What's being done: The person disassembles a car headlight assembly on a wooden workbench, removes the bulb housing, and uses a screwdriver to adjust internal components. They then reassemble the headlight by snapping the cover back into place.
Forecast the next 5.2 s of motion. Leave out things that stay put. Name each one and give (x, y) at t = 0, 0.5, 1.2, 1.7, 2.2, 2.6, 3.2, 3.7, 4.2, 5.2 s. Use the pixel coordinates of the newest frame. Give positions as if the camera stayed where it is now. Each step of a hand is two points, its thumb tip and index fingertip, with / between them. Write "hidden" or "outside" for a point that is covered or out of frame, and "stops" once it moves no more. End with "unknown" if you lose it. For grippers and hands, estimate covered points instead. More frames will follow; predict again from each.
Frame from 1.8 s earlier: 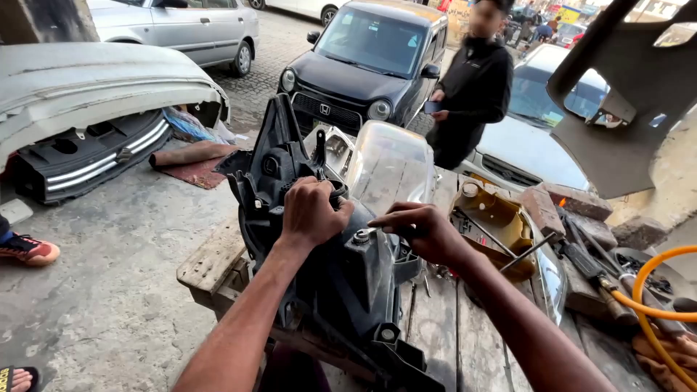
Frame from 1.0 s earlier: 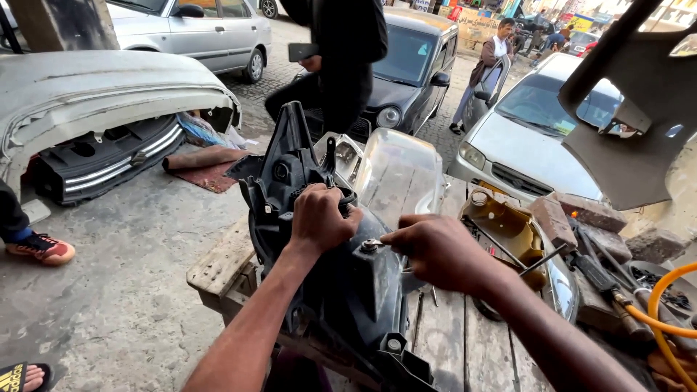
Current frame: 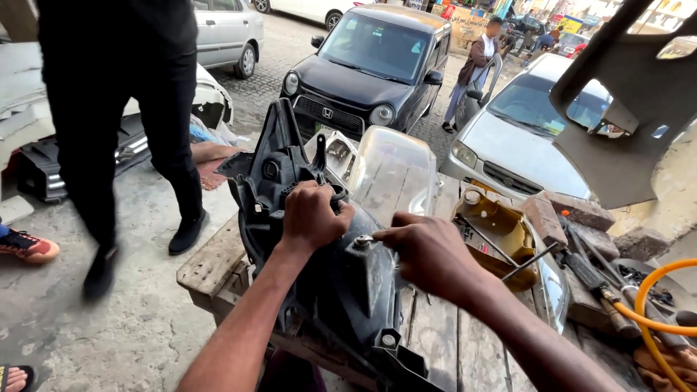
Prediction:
small steel wrench: (381, 238) (396, 219) (386, 238) (383, 233) (381, 235) (377, 235) (382, 236) (387, 229) (410, 194) (359, 244)
left hand: (340, 207)/(330, 204) (341, 205)/(331, 201) (341, 207)/(332, 204) (339, 205)/(329, 202) (339, 206)/(331, 201) (338, 207)/(332, 197) (341, 208)/(332, 204) (345, 208)/(333, 208) (324, 204)/(315, 207) (335, 208)/(326, 210)
right hand: (393, 247)/(380, 254) (400, 224)/(386, 219) (391, 243)/(379, 245) (399, 240)/(383, 242) (404, 250)/(381, 252) (408, 249)/(375, 241) (387, 241)/(370, 235) (402, 236)/(384, 238) (416, 206)/(401, 193) (382, 271)/(368, 274)

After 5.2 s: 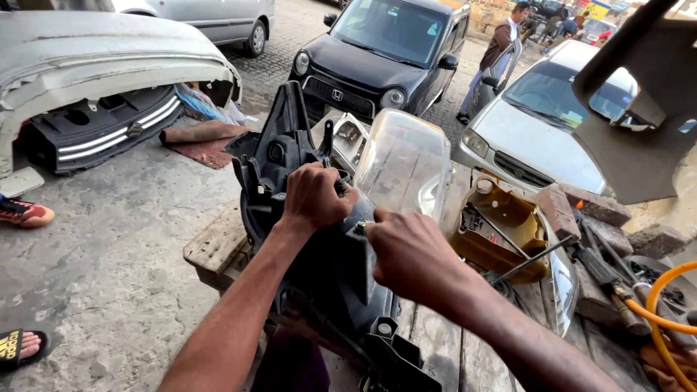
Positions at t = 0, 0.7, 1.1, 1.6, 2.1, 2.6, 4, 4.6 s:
black headlight housing with chrome reflector: (325, 242) (325, 238) (325, 239) (323, 239) (356, 183) (355, 180) (413, 213) (419, 218)
small steel wrench: (370, 229) (384, 221) (383, 223) (396, 199) hidden hidden (534, 229) (426, 211)
left hand: (345, 191)/(336, 192) (346, 191)/(335, 192) (347, 191)/(337, 192) (353, 181)/(330, 193) (313, 135)/(314, 155) (319, 149)/(314, 168) (460, 167)/(412, 90) (494, 187)/(439, 102)
right hand: (393, 257)/(378, 260) (396, 229)/(380, 234) (397, 233)/(376, 240) (403, 207)/(386, 197) (446, 217)/(430, 202) (407, 191)/(407, 190) (531, 251)/(504, 235) (395, 238)/(425, 239)

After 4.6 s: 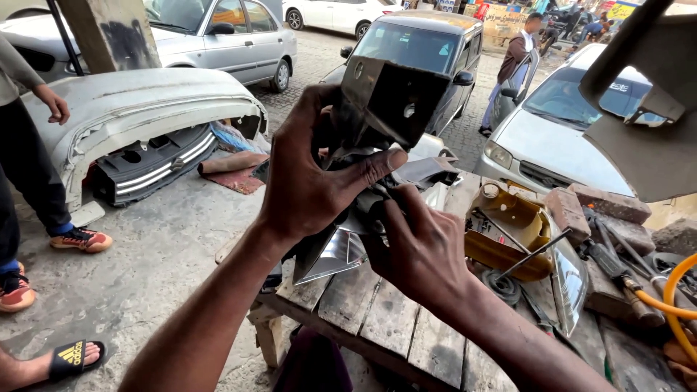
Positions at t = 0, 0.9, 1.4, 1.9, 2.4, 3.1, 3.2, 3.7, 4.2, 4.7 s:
black headlight housing with chrome reflector: (354, 185) (362, 184) (361, 182) (365, 184) (371, 189) (335, 183) (334, 182) (330, 184) (288, 184) (240, 208)
small steel wrench: (387, 194) (395, 189) hidden hidden hidden (493, 178) (483, 171) (467, 170) (443, 199) (403, 288)
left hand: (401, 159)/(359, 106) (404, 144)/(371, 103) (402, 137)/(368, 105) (415, 139)/(380, 112) (423, 158)/(390, 115) (355, 130)/(327, 96) (351, 122)/(322, 96) (352, 137)/(321, 93) (216, 128)/(202, 110) (170, 200)/(177, 195)
right hand: (365, 218)/(386, 216) (367, 223)/(374, 224) (364, 228)/(373, 210) (350, 231)/(342, 208) (363, 229)/(354, 221) (447, 199)/(455, 171) (434, 198)/(450, 162) (425, 196)/(443, 161) (443, 209)/(427, 198) (386, 257)/(392, 235)

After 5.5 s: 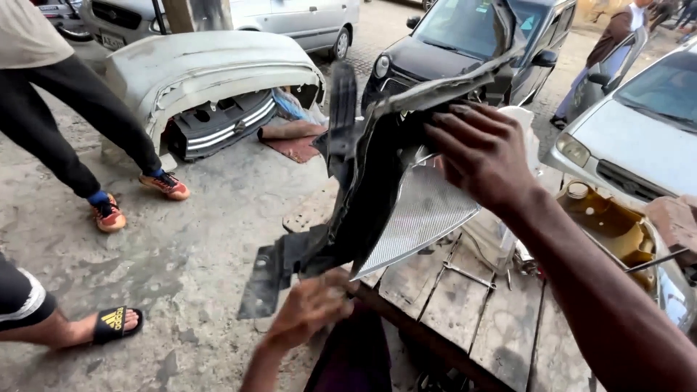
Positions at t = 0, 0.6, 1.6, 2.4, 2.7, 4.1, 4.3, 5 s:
black headlight housing with chrome reflector: (392, 174) (359, 212) (365, 219) (374, 233) (377, 239) (373, 242) (382, 234) (390, 224)
left hand: (351, 307)/(355, 289) (363, 138)/(320, 119) (424, 159)/(404, 154) (392, 165)/(388, 164) (374, 179)/(369, 138) (377, 180)/(374, 158) (390, 185)/(388, 160) (428, 135)/(415, 134)
right hand: (433, 134)/(415, 132) (400, 177)/(386, 175) (396, 192)/(385, 210) (380, 222)/(370, 222) (368, 244)/(360, 236) (432, 209)/(419, 194) (430, 199)/(445, 154) (430, 190)/(435, 158)

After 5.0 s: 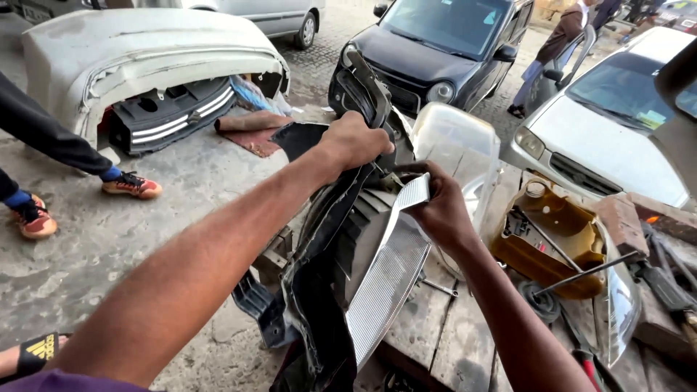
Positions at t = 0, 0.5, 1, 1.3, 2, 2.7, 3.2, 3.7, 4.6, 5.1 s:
black headlight housing with chrome reflector: (343, 240) (347, 229) (348, 229) (345, 238) (333, 225) (325, 245) (328, 241) (328, 244) (322, 243) (374, 223)
left hand: (382, 141)/(370, 138) (424, 128)/(388, 136) (413, 123)/(383, 134) (414, 127)/(380, 137) (347, 134)/(351, 126) (350, 147)/(324, 129) (323, 252)/(257, 210) (311, 267)/(269, 223) (303, 262)/(269, 228) (358, 196)/(290, 143)
right hand: (385, 203)/(390, 167) (406, 190)/(412, 167) (409, 189)/(415, 168) (409, 188)/(418, 167) (388, 274)/(403, 234) (342, 289)/(325, 294) (362, 327)/(350, 271) (377, 342)/(330, 307) (364, 332)/(355, 320) (423, 264)/(424, 243)

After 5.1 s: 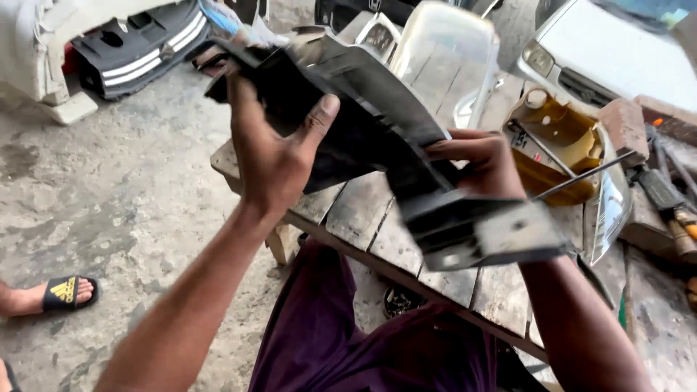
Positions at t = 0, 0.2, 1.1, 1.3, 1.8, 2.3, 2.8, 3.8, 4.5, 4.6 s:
black headlight housing with chrome reflector: (354, 131) (370, 119) (357, 144) (368, 152) (346, 152) (340, 156) (334, 152) (328, 158) stops
small steel wrench: (423, 203) (423, 203) (423, 203) (423, 203) (417, 220) (423, 239) (413, 226) (410, 217) (405, 227) (404, 227)
left hand: (332, 98)/(246, 37) (375, 71)/(328, 3) (449, 54)/(383, 76) (457, 77)/(384, 94) (460, 93)/(409, 91) (458, 89)/(392, 102) (458, 84)/(390, 96) (455, 82)/(394, 108) (448, 84)/(386, 98) (449, 82)/(387, 100)
right hand: (410, 174)/(410, 152) (478, 145)/(458, 126) (486, 143)/(489, 144) (449, 194)/(443, 194) (437, 220)/(433, 218) (438, 254)/(425, 238) (421, 246)/(419, 223) (442, 240)/(424, 219) (417, 247)/(413, 226) (415, 248)/(412, 225)

